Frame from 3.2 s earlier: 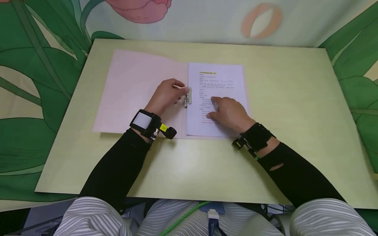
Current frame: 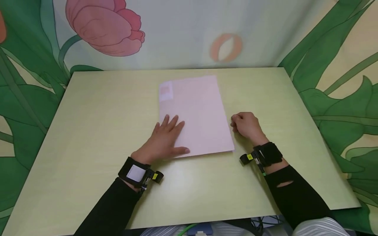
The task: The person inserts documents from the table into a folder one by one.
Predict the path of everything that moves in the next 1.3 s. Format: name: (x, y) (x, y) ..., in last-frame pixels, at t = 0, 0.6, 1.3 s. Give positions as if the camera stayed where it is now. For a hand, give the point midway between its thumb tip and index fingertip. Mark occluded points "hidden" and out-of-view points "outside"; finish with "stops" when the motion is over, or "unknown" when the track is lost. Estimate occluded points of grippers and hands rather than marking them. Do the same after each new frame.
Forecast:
pink folder with metal clip: hidden (201, 117) (214, 108)

